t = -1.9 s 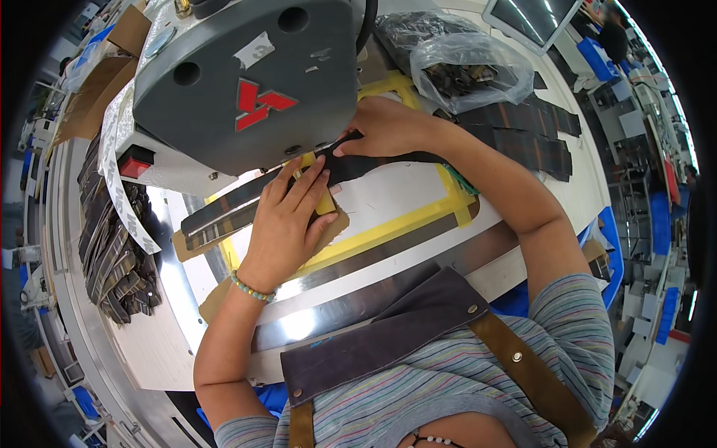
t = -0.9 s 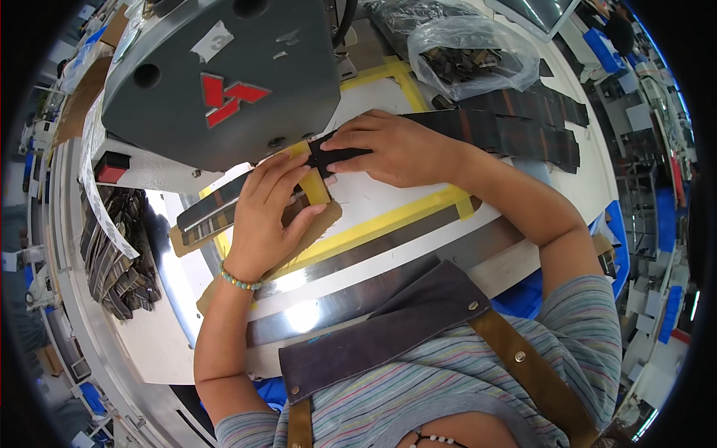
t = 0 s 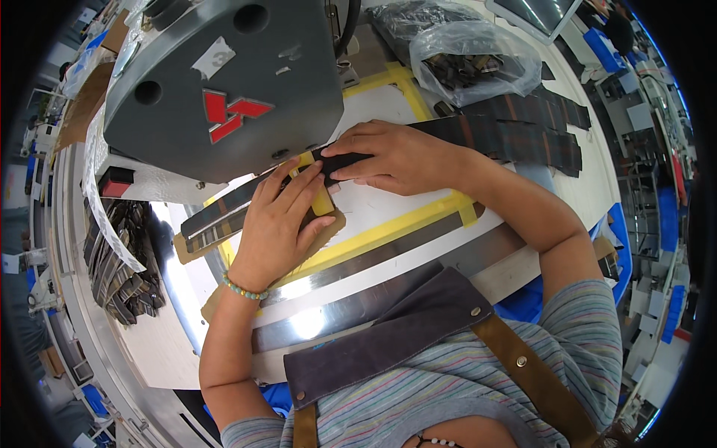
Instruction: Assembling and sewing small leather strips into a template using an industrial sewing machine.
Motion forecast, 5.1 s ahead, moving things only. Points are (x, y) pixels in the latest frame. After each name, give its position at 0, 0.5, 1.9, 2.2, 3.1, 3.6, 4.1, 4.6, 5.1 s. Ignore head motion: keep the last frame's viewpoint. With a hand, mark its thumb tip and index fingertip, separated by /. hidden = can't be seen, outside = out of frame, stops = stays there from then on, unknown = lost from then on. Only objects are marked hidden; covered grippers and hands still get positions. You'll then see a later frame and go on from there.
dark plaid leather strip with white end patch: (375, 148) (394, 140) (386, 105) (376, 151) (367, 148) stops
plaid strip with zipper: (227, 213) (229, 211) (208, 200) (220, 220) (227, 213) stops
left hand: (327, 221)/(319, 178) (311, 227)/(308, 186) (263, 159)/(256, 160) (287, 175)/(290, 169) (306, 163)/(296, 177) (301, 186)/(298, 183) (311, 166)/(300, 181) (305, 176)/(299, 173) (324, 205)/(324, 172)
right hand: (360, 184)/(340, 178) (357, 181)/(338, 177) (438, 119)/(429, 108) (421, 148)/(408, 144) (357, 183)/(334, 181) (362, 180)/(334, 177) (358, 185)/(333, 178) (359, 185)/(335, 179) (363, 183)/(334, 171)

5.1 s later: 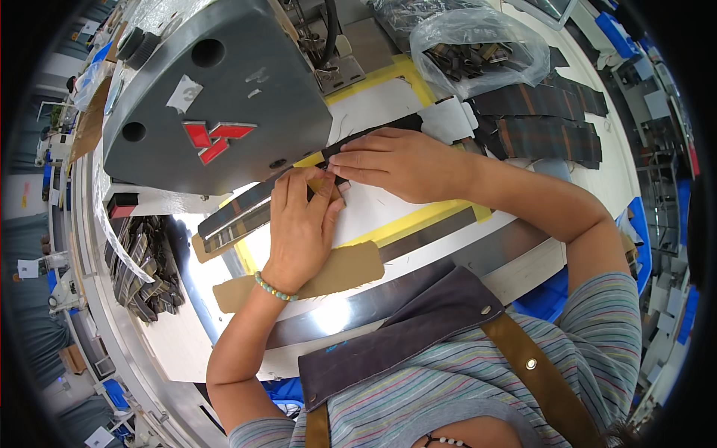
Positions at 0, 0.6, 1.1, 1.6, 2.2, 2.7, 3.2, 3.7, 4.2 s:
dark plaid leather strip with white end patch: (375, 141) (369, 150) (364, 158) (364, 156) (367, 155) (380, 143) stops
left hand: (334, 204)/(332, 171) (308, 195)/(293, 167) (317, 205)/(312, 171) (308, 228)/(293, 192) (301, 233)/(290, 197) (314, 204)/(314, 173) (335, 210)/(326, 173) (324, 209)/(321, 172) (312, 178)/(305, 183)

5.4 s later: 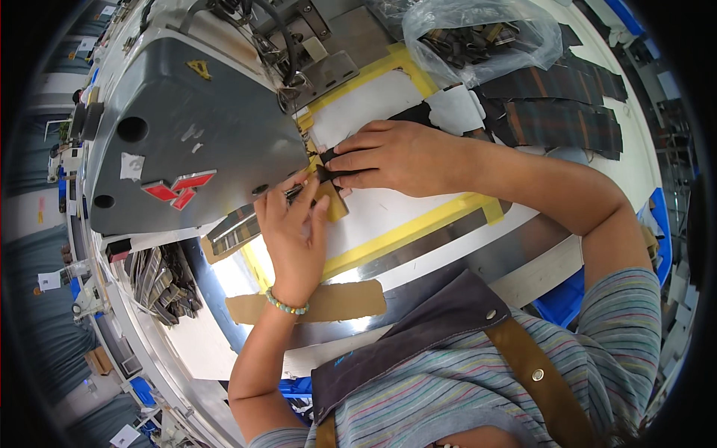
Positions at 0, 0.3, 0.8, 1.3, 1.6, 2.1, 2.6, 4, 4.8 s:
dark plaid leather strip with white end patch: (379, 140) (380, 141) (378, 143) (380, 143) (378, 141) (381, 142) (382, 140) (366, 116) (388, 116)
plaid strip with zipper: (242, 225) (242, 228) (239, 230) (240, 229) (241, 229) (240, 230) (243, 227) (226, 221) (233, 223)
left hand: (317, 199)/(310, 183) (333, 210)/(331, 177) (316, 209)/(303, 183) (315, 221)/(299, 189) (342, 223)/(332, 179) (335, 217)/(311, 176) (335, 224)/(307, 179) (292, 203)/(282, 172) (303, 217)/(293, 186)
right hand: (368, 185)/(345, 184) (374, 181)/(345, 177) (375, 182)/(345, 172) (373, 177)/(346, 169) (371, 179)/(345, 169) (373, 184)/(344, 174) (374, 181)/(342, 174) (391, 125)/(368, 109) (397, 90)/(378, 84)

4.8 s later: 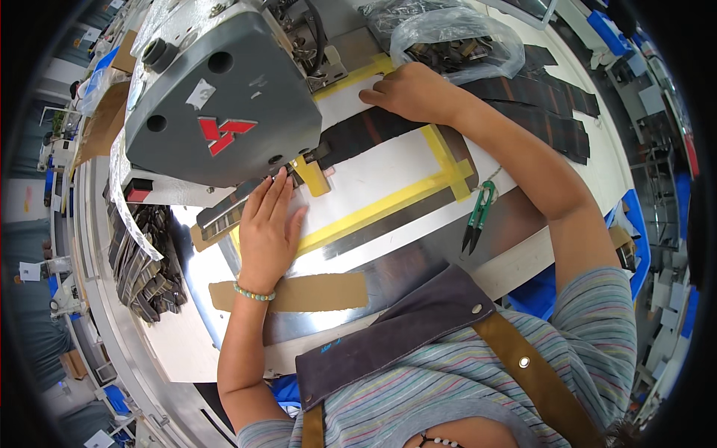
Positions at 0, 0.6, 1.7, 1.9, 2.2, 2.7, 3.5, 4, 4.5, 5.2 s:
dark plaid leather strip with white end patch: (375, 125) (366, 130) stops
left hand: (295, 210)/(289, 181) (301, 199)/(295, 165) (297, 203)/(285, 178) stops
right hand: (385, 103)/(369, 98) (355, 153)/(330, 145) (361, 152)/(333, 147) (357, 151)/(331, 143) (359, 153)/(334, 143) (358, 155)/(334, 146) (361, 158)/(336, 151) (362, 157)/(337, 149) stops

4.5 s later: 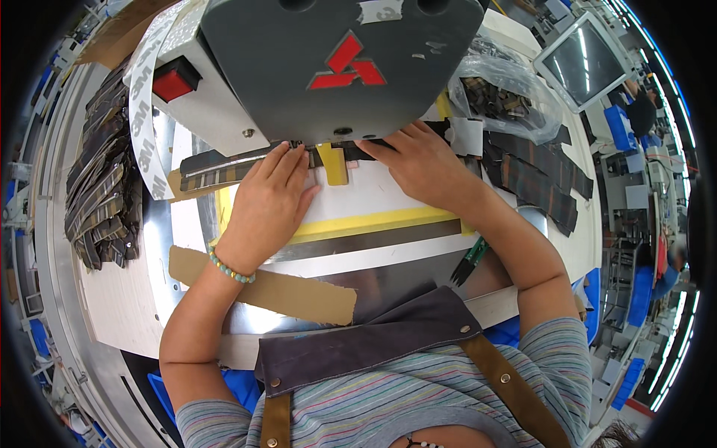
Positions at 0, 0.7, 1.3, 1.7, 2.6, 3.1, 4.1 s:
dark plaid leather strip with white end patch: (398, 142) (399, 143) (398, 144) (398, 145) (399, 142) (406, 155) (404, 282)
plaid strip with zipper: (227, 169) (229, 168) (229, 170) (229, 171) (227, 169) (232, 186) (274, 245)
green thread snips: (470, 259) (470, 259) (470, 259) (470, 259) (470, 259) (470, 259) (472, 184)
left hand: (310, 188)/(303, 155) (309, 187)/(303, 155) (310, 188)/(304, 158) (310, 189)/(304, 159) (307, 187)/(304, 157) (302, 208)/(301, 184) (345, 268)/(381, 248)
right hand: (387, 162)/(365, 143) (386, 162)/(367, 143) (387, 164)/(367, 144) (387, 166)/(366, 146) (379, 169)/(366, 146) (372, 172)/(361, 158) (473, 216)/(451, 176)

